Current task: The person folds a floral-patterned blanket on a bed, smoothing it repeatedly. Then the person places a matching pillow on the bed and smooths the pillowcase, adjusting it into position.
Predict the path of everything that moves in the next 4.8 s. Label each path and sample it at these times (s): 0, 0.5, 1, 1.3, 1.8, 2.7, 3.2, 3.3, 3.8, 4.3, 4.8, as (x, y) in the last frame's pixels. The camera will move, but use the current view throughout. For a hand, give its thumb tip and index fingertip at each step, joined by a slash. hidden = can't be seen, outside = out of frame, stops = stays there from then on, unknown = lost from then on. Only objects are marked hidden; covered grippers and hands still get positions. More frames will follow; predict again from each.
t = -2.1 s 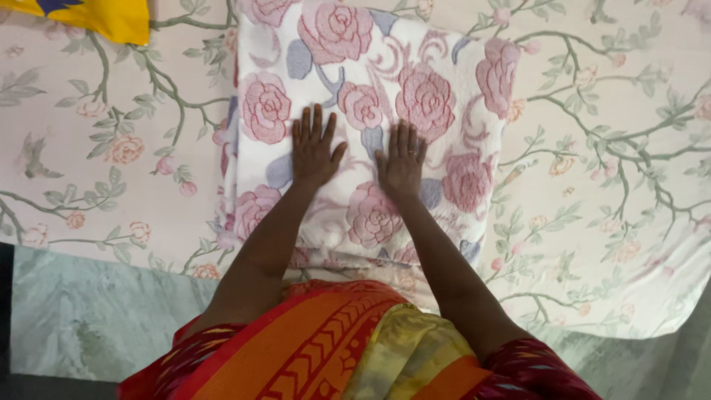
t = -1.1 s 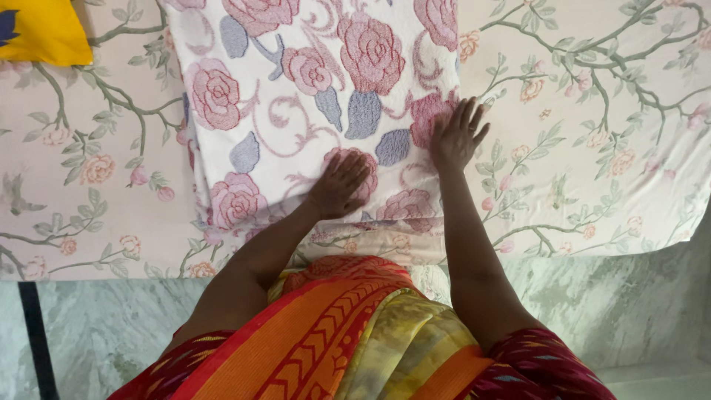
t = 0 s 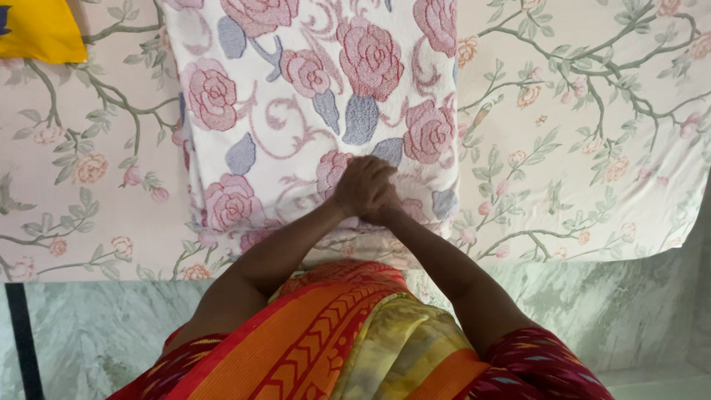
left hand: (392, 187)/(392, 169) (334, 116)/(330, 87) (335, 118)/(332, 88) (344, 117)/(337, 91) (367, 165)/(369, 132) (323, 82)/(312, 53) (275, 92)/(255, 63) (270, 92)/(248, 66) (234, 127)/(208, 104) (276, 111)/(254, 85) (347, 139)/(346, 111)
right hand: (345, 193)/(351, 170) (333, 183)/(336, 150) (342, 153)/(349, 121) (354, 184)/(346, 156) (347, 93)/(357, 57) (288, 151)/(276, 121) (384, 92)/(400, 62) (393, 84)/(415, 58) (397, 99)/(424, 78) (427, 141)/(438, 137) (406, 177)/(404, 176)

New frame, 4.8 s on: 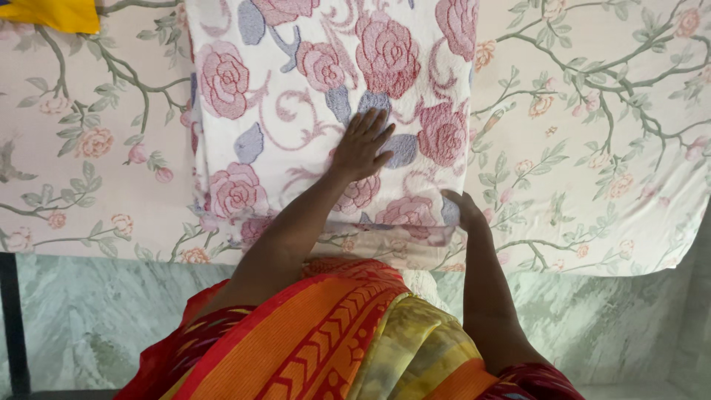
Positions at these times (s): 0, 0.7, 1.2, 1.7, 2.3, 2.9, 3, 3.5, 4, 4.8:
left hand: (393, 151)/(393, 123) (346, 126)/(335, 97) (313, 111)/(293, 85) (254, 138)/(225, 117) (249, 138)/(208, 129) (257, 187)/(253, 175) (251, 188)/(250, 178) (246, 188)/(244, 178) (309, 166)/(301, 132) (305, 168)/(301, 136)
right hand: (444, 191)/(439, 189) (436, 132)/(470, 125) (436, 132)/(469, 125) (434, 138)/(459, 125) (390, 151)/(418, 133) (341, 170)/(364, 147) (324, 172)/(345, 147) (374, 179)/(400, 164) (378, 154)/(403, 139) (372, 133)/(396, 115)

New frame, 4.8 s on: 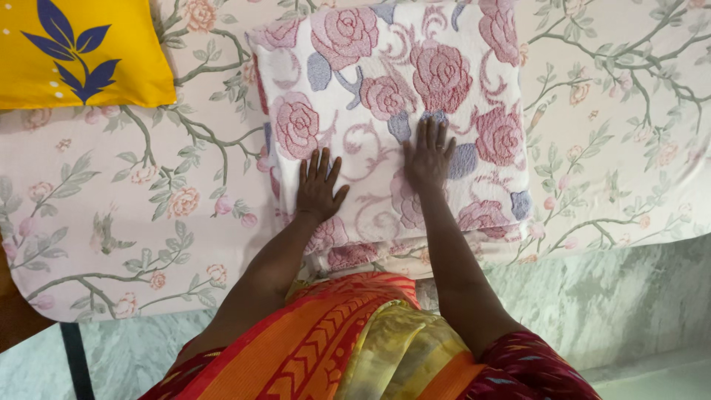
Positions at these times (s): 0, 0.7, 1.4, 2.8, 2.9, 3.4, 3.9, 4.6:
folded white blanket with pink roses: (393, 129) (393, 129) (393, 129) (389, 141) (385, 144) (361, 153) (452, 136) (429, 133)
left hand: (346, 186)/(338, 156) (348, 187)/(340, 158) (347, 187)/(338, 157) (297, 159)/(265, 153) (285, 154)/(265, 150) (282, 168)/(280, 166) (353, 137)/(353, 132) (316, 191)/(314, 185)
right hand: (405, 141)/(425, 120) (401, 108)/(420, 85) (470, 122)/(495, 111) (520, 143)/(516, 146) (518, 141)/(509, 146) (485, 145)/(473, 144) (573, 166)/(568, 164) (476, 139)/(500, 120)

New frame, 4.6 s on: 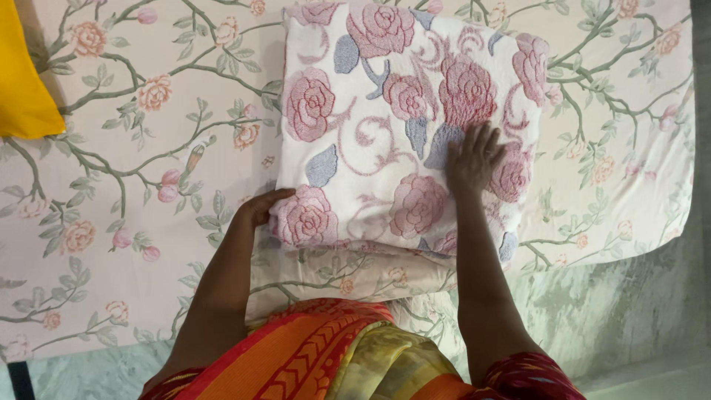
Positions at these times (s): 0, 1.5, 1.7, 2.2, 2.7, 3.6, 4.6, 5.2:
folded white blanket with pink roses: (407, 136) (413, 112) stops
left hand: (296, 196)/(295, 190) (365, 162)/(362, 134) (362, 163)/(359, 134) (368, 156)/(364, 126) (412, 155)/(412, 126) (410, 158)/(411, 131) (409, 174)/(404, 145) (421, 228)/(407, 203)
right hand: (452, 141)/(475, 122) (482, 201)/(513, 201) (452, 169)/(480, 163) (517, 186)/(546, 188) (461, 117)/(476, 93) (512, 56)/(536, 37) (521, 158)/(548, 150) (503, 256)/(524, 242)

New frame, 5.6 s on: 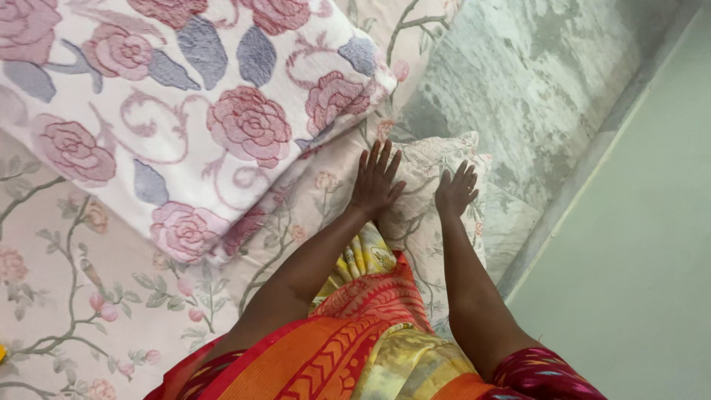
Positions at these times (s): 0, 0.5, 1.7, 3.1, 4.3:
pale pink floral pillow: (431, 228) (431, 228) (435, 242) (270, 13) outside
left hand: (403, 184)/(397, 151) (380, 231)/(347, 211) (394, 260)/(384, 257) (269, 136)/(290, 136) (27, 19)/outside
right hand: (445, 170)/(466, 160) (460, 219)/(473, 215) (490, 258)/(487, 265) outside outside

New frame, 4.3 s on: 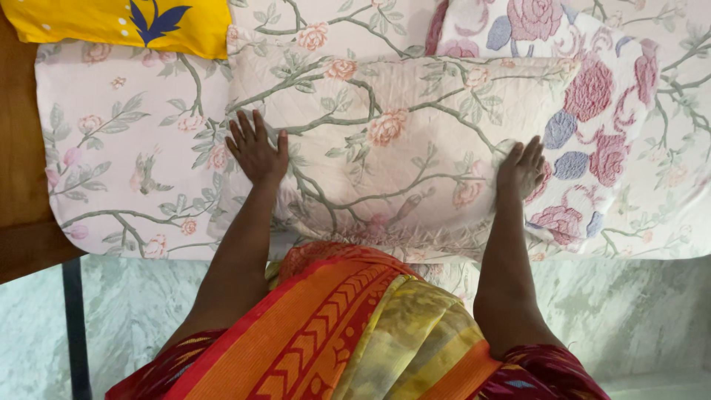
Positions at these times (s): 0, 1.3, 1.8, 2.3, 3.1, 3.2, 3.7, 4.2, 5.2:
pale pink floral pillow: (389, 150) (383, 146) (383, 146) (386, 151) (382, 159) (386, 154) (417, 60) (402, 87) (391, 161)
left hand: (284, 132)/(254, 110) (385, 163)/(378, 128) (302, 156)/(281, 124) (245, 138)/(220, 131) (238, 98)/(228, 110) (229, 93)/(220, 95) outside (162, 49)/(164, 42) (203, 91)/(202, 81)
right hand: (521, 142)/(540, 136) (403, 158)/(418, 132) (493, 204)/(515, 195) (527, 207)/(535, 201) (532, 136)/(532, 146) (543, 136)/(544, 142) (704, 80)/(679, 87) (659, 114)/(642, 104) (588, 181)/(581, 155)

